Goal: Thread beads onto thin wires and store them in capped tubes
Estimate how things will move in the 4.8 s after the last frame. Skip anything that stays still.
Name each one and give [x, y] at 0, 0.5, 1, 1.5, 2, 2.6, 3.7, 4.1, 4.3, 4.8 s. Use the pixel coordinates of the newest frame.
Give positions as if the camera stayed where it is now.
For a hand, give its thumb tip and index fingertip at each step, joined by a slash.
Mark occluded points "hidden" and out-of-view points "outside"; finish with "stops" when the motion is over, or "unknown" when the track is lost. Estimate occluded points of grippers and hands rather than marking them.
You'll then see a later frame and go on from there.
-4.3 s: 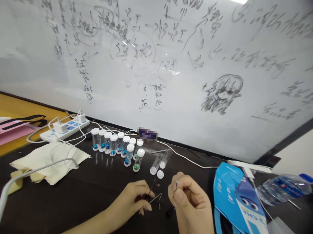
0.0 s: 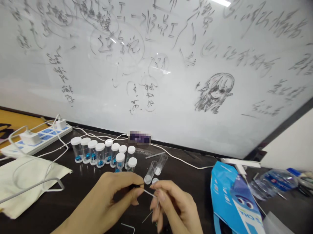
bent wire with red bead and black base: [140, 187] [148, 197] [146, 190] [146, 190] [145, 188] [146, 189] [144, 191] [144, 189] [144, 188] [131, 162]
small silver metal tool: [150, 194] [152, 198] [151, 190] [153, 191] hidden hidden [152, 193] [154, 195] [153, 194] [160, 179]
left hand: [144, 187]/[144, 199] [147, 191]/[147, 205] [141, 186]/[143, 197] [143, 187]/[145, 198] [142, 184]/[144, 193] [142, 187]/[143, 200] [147, 196]/[147, 206] [151, 209]/[153, 196] [149, 206]/[151, 197] [135, 170]/[137, 168]
right hand: [155, 193]/[148, 191] [158, 195]/[152, 186] [150, 201]/[145, 187] [159, 195]/[154, 184] [152, 202]/[146, 189] [157, 199]/[146, 192] [164, 193]/[157, 206] [163, 199]/[156, 193] [164, 200]/[154, 196] [169, 188]/[161, 181]

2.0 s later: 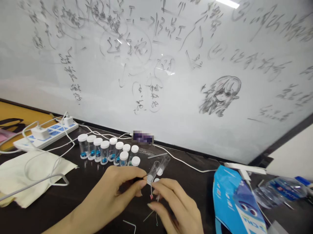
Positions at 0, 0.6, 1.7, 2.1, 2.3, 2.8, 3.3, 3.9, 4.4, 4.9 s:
bent wire with red bead and black base: [149, 186] [150, 188] [149, 190] [149, 187] [148, 186] [136, 161] [132, 161] [135, 164] [131, 169] [133, 169]
small silver metal tool: hidden hidden [156, 192] [158, 193] [157, 192] [164, 178] [163, 164] hidden hidden hidden
small black knob piece: hidden hidden hidden hidden hidden hidden [168, 214] [168, 214] [168, 214] [168, 196]
left hand: [146, 182]/[149, 191] [147, 185]/[147, 198] [151, 194]/[152, 203] [155, 207]/[157, 194] [153, 204]/[155, 195] [140, 168]/[141, 167] [137, 167]/[141, 167] [139, 173]/[142, 171] [137, 181]/[135, 175] [141, 179]/[140, 173]
right hand: [156, 201]/[151, 188] [161, 197]/[150, 190] [167, 192]/[160, 204] [167, 198]/[161, 192] [168, 199]/[158, 195] [173, 188]/[165, 181] [169, 169]/[164, 168] [168, 166]/[164, 162] [175, 198]/[177, 199] [172, 187]/[171, 190]

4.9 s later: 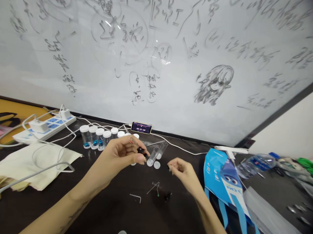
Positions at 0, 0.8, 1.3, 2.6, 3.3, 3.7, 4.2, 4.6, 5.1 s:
bent wire with red bead and black base: [139, 149] [145, 152] [147, 154] [146, 156] [146, 150] [148, 153] [148, 153] [146, 151] [148, 155]
small black knob piece: [169, 167] hidden [169, 142] [168, 146] [168, 132] [165, 146] [164, 145] [160, 139] [165, 145]
left hand: [147, 156]/[146, 151] [154, 159]/[150, 153] [154, 159]/[152, 155] [157, 165]/[152, 156] [153, 154]/[148, 149] [154, 156]/[151, 151] [154, 156]/[152, 154] [152, 153]/[150, 150] [156, 162]/[153, 154]
right hand: [171, 165]/[170, 168] [172, 158]/[165, 142] [164, 168]/[157, 152] [162, 160]/[159, 168] [163, 160]/[158, 149] [162, 168]/[157, 155] [161, 168]/[159, 158] [162, 168]/[159, 155] [159, 170]/[160, 161]

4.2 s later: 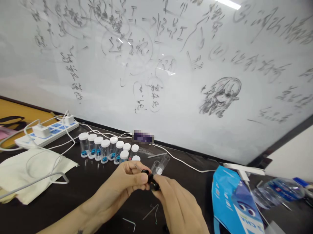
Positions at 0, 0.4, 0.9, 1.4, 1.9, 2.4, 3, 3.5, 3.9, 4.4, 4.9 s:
bent wire with red bead and black base: [144, 172] [143, 169] [144, 176] [144, 175] [141, 171] [138, 168] stops
small black knob piece: [154, 185] [150, 173] [157, 188] [156, 185] [153, 182] [151, 176] [151, 177] [151, 177] [148, 174] stops
left hand: [150, 178]/[149, 173] [148, 173]/[147, 168] [152, 185]/[149, 174] [152, 184]/[148, 173] [150, 180]/[146, 170] [146, 177]/[143, 168] stops
right hand: [158, 194]/[156, 180] [160, 196]/[157, 176] [156, 197]/[158, 184] [157, 198]/[160, 180] [158, 192]/[156, 179] [175, 225]/[157, 172] [170, 210]/[157, 173] [175, 210]/[155, 172] [168, 211]/[149, 179] [166, 206]/[151, 175] [163, 209]/[153, 172]

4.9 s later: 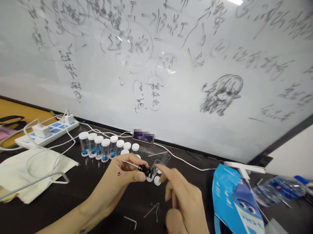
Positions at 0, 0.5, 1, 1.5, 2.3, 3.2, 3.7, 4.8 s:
bent wire with red bead and black base: [140, 168] [144, 187] [152, 178] [153, 168] [154, 168] hidden hidden hidden
small black knob piece: [149, 174] [156, 190] [145, 185] hidden hidden hidden hidden hidden
clear plastic tube: [153, 171] [153, 171] [153, 171] [153, 171] [153, 171] [151, 185] [144, 191] [142, 190]
white tube cap: [157, 181] [157, 181] [157, 181] [157, 181] [157, 181] [159, 181] [160, 181] [157, 173]
left hand: [149, 177]/[145, 166] [152, 198]/[149, 186] [154, 167]/[163, 181] [152, 159]/[157, 166] [157, 174]/[159, 165] [156, 179]/[159, 177] [158, 182]/[158, 174] [159, 184]/[152, 175]
right hand: [165, 209]/[154, 171] [154, 196]/[152, 205] [170, 164]/[167, 151] [170, 162]/[162, 164] [165, 166]/[158, 163] [150, 174]/[158, 190] [163, 170]/[165, 171] [159, 176]/[155, 175]

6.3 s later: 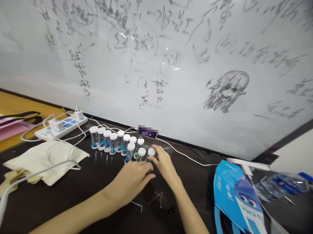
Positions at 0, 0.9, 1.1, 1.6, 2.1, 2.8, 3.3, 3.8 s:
clear plastic tube: [149, 172] [144, 184] [144, 184] stops
small black base piece: [171, 211] [171, 211] [171, 211] [172, 210] [173, 210] [136, 224] [132, 218] [128, 213]
bent wire with green bead: [158, 197] [158, 197] [158, 197] [153, 200] [157, 198] [156, 199] [155, 200] [151, 206]
left hand: [153, 175]/[152, 175] [141, 168]/[140, 172] [139, 175]/[140, 180] outside outside outside/[130, 232] outside/[139, 228] [133, 222]/[135, 218]
right hand: [153, 154]/[152, 145] [150, 178]/[145, 173] [148, 180]/[145, 170] [158, 202]/[155, 208] [175, 211]/[171, 208] [148, 213]/[145, 208] [163, 195]/[159, 199] [156, 205]/[154, 210]

